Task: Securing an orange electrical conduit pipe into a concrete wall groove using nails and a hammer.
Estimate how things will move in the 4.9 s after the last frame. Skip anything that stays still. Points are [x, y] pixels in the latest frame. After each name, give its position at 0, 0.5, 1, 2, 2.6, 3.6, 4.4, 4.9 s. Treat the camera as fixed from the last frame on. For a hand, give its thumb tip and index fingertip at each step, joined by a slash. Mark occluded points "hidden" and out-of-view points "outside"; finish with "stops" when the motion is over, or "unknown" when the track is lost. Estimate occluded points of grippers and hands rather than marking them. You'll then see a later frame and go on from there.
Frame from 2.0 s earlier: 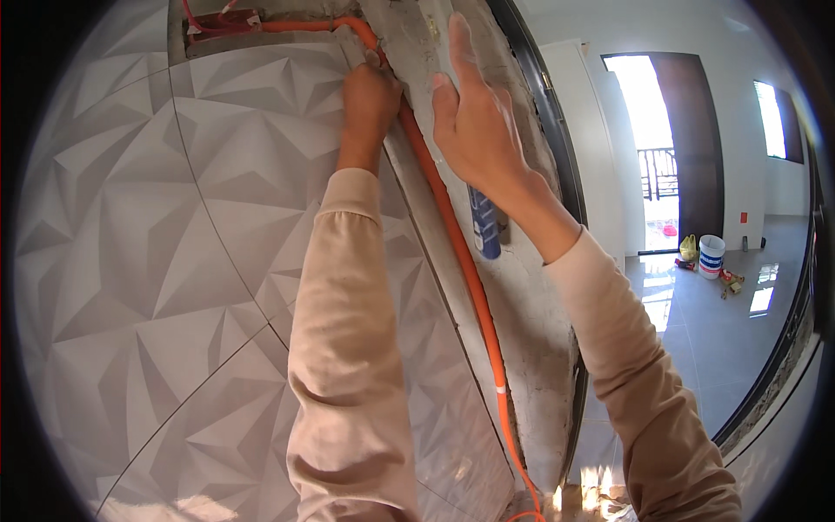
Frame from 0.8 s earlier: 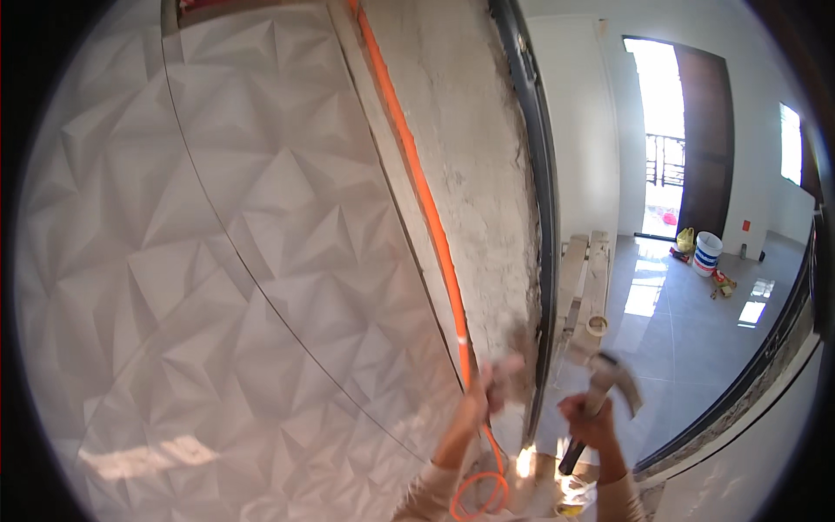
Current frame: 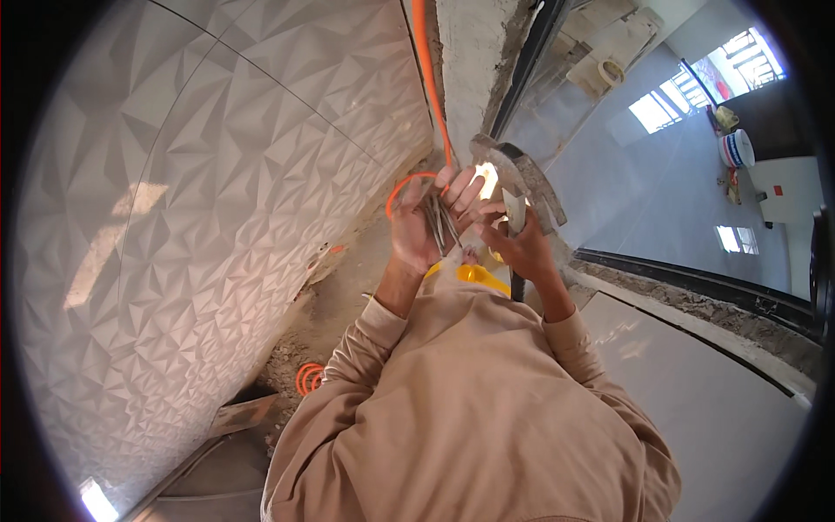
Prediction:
claw hammer with blue-black grip: [517, 215] [497, 187] [506, 168] hidden hidden hidden outside outside
long orange corrugated conduit: [425, 65] [425, 65] [425, 65] outside outside outside outside outside
bunch of steel nails: [440, 222] [442, 203] [446, 171] hidden hidden outside outside outside
left hand: [413, 177]/[452, 168] [434, 163]/[455, 162] [466, 165]/[475, 170] unknown
right hand: [478, 229]/[483, 215] [466, 205]/[472, 199] [472, 170]/[481, 171] unknown

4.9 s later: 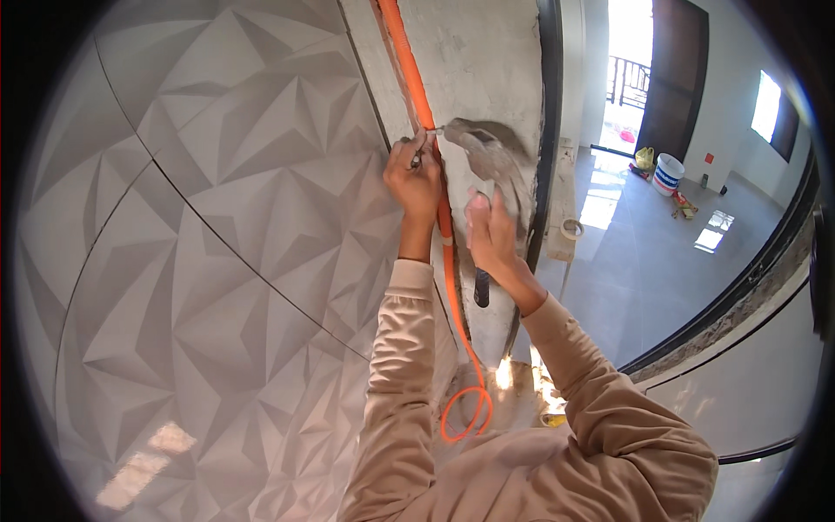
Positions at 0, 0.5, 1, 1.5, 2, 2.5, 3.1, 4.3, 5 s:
claw hammer with blue-black grip: [485, 189] [512, 204] [521, 215] [510, 204] [494, 187] [490, 187] [516, 227] [565, 344] [542, 284]
long orange corrugated conduit: [445, 224] [441, 230] [443, 229] [446, 234] [448, 233] [438, 234] [440, 229] [460, 227] [477, 222]
bunch of steel nails: [416, 159] [414, 168] [420, 169] [424, 172] [428, 176] [419, 180] [421, 171] hidden [452, 279]
steel nail: hidden hidden hidden hidden hidden hidden hidden [529, 358] [498, 275]
left hand: [425, 146]/[425, 135] [423, 145]/[420, 137] [426, 148]/[424, 133] [430, 164]/[424, 132] [431, 163]/[427, 129] [423, 165]/[417, 135] [427, 154]/[418, 129] [460, 322]/[468, 318] [462, 259]/[463, 265]
right hand: [474, 201]/[472, 199] [501, 223]/[483, 207] [497, 232]/[485, 206] [478, 231]/[470, 219] [479, 214]/[471, 208] [469, 193]/[461, 199] [490, 231]/[488, 228] [542, 348]/[543, 348] [510, 286]/[515, 280]

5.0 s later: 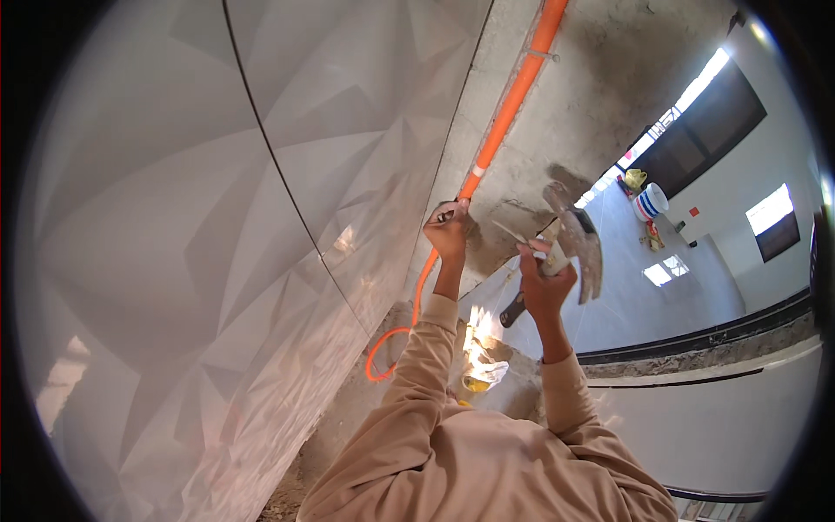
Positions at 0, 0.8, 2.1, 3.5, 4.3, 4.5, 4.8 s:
claw hammer with blue-black grip: [553, 261] [483, 226] [448, 268] [438, 276] [444, 265] stops
long orange corrugated conduit: [480, 164] [486, 162] [398, 161] [381, 159] [370, 153] [376, 154] [379, 151]
bunch of steel nails: [445, 215] hidden [433, 242] [432, 241] [426, 239] [430, 240] hidden
steel nail: [510, 232] hidden [446, 194] [445, 198] [438, 197] [443, 197] [448, 196]
left hand: [464, 199]/[463, 205] [460, 205]/[463, 217] [442, 189]/[446, 201] [441, 188]/[437, 208] [430, 186]/[434, 200] [435, 187]/[438, 202] [443, 185]/[443, 201]
right hand: [520, 250]/[526, 245] [469, 231]/[483, 216] [434, 277]/[436, 277] [431, 282]/[432, 274] [432, 277]/[434, 275] stops

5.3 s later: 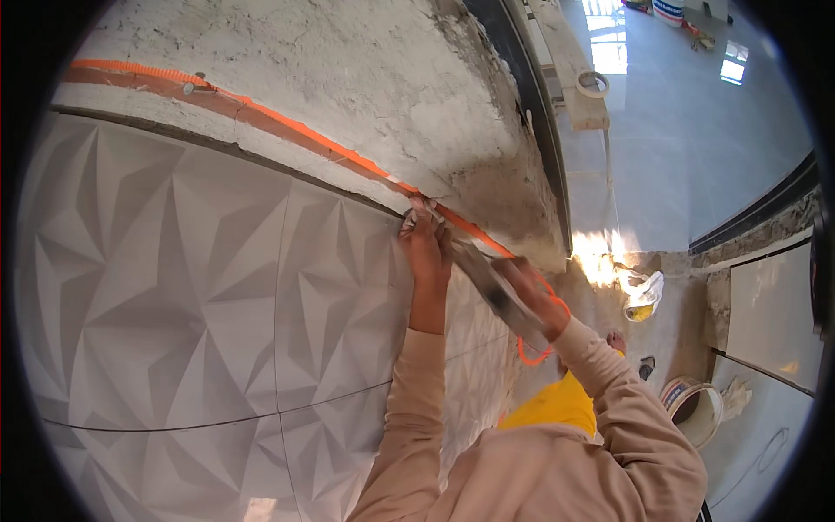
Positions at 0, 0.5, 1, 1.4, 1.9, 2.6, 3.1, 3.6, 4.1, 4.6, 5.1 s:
claw hammer with blue-black grip: [496, 290] [457, 285] [560, 372] [574, 391] [616, 334] [637, 317] hidden hidden hidden hidden hidden
long orange corrugated conduit: [389, 179] [474, 258] [474, 258] [474, 258] [474, 258] [474, 258] [474, 258] [474, 258] [474, 258] [483, 180] [485, 178]
bunch of steel nails: hidden hidden hidden [551, 376] [594, 327] [559, 317] [538, 318] [572, 312] [562, 290] [535, 270] [501, 247]
steel nail: [429, 205] [374, 195] hidden hidden hidden hidden hidden hidden hidden hidden hidden
left hand: [412, 200]/[431, 204] [386, 204]/[393, 196] [472, 310]/[474, 320] [557, 365]/[557, 375] [600, 323]/[599, 331] [564, 307]/[567, 311] [537, 306]/[542, 306] [577, 300]/[581, 300] [565, 284]/[570, 282] [508, 243]/[494, 233] [496, 240]/[486, 233]
right hand: [479, 285]/[487, 273] [473, 301]/[476, 280] [552, 363]/[553, 364] [566, 374]/[565, 379] [607, 325]/[606, 327] [636, 323]/[637, 310] [661, 326]/[667, 321] [662, 310]/[667, 305] [567, 285]/[564, 284] [497, 241]/[490, 235] [498, 233]/[490, 230]

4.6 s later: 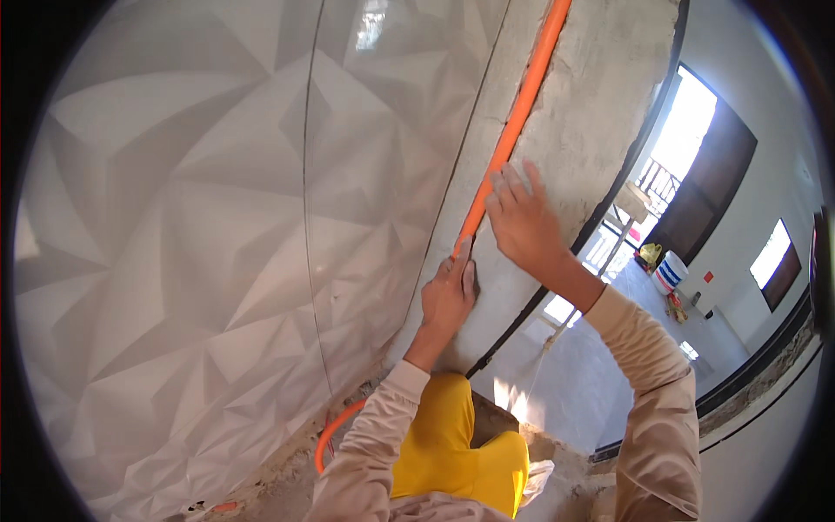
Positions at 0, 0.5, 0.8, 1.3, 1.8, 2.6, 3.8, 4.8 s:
long orange corrugated conduit: [480, 206] [489, 198] [505, 164] [494, 181] [480, 194] [468, 190] [453, 220] [433, 219]
bunch of steel nails: [481, 321] [476, 243] [471, 195] [460, 193] hidden hidden hidden hidden
steel nail: hidden hidden hidden hidden [614, 195] [553, 378] hidden hidden
left hand: [468, 267]/[462, 241] [472, 236]/[469, 217] [490, 188]/[479, 182] [488, 188]/[472, 185] [474, 221]/[464, 203] [476, 213]/[457, 192] [435, 319]/[416, 309] [411, 323]/[399, 316]
right hand: [493, 214]/[493, 198] [511, 200]/[506, 186] [544, 152]/[534, 143] [497, 154]/[503, 123] [582, 168]/[594, 179] [542, 369]/[549, 381] [499, 438]/[504, 449] [487, 437]/[491, 447]

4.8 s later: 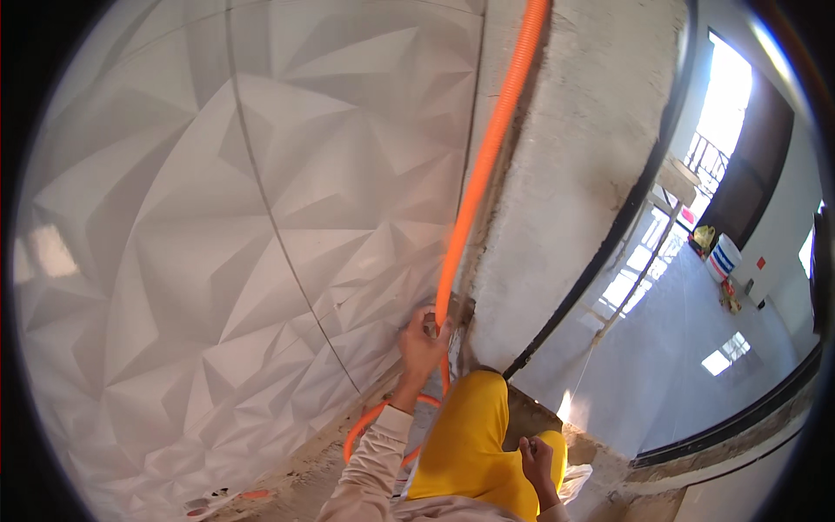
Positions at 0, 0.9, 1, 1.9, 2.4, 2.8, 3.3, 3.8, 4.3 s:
long orange corrugated conduit: [470, 209] [510, 187] [509, 190] [517, 161] [520, 165] [510, 179] stops
bunch of steel nails: hidden [470, 286] [474, 271] hidden hidden [429, 323] [427, 434] [438, 443] hidden
steel nail: hidden hidden hidden hidden [592, 224] [582, 352] hidden hidden hidden
left hand: [447, 320]/[435, 312] [484, 294]/[485, 266] [491, 279]/[491, 250] [498, 233]/[511, 199] [499, 226]/[512, 187] [456, 313]/[442, 323] [427, 409]/[429, 416] [451, 420]/[456, 426] [486, 391]/[473, 402]
right hand: [524, 440]/[527, 450] [547, 146]/[532, 135] [546, 158]/[534, 142] [549, 187]/[554, 179] [571, 209]/[557, 190] [564, 359]/[565, 351] [496, 431]/[494, 429] [487, 451]/[490, 449] [562, 514]/[570, 516]

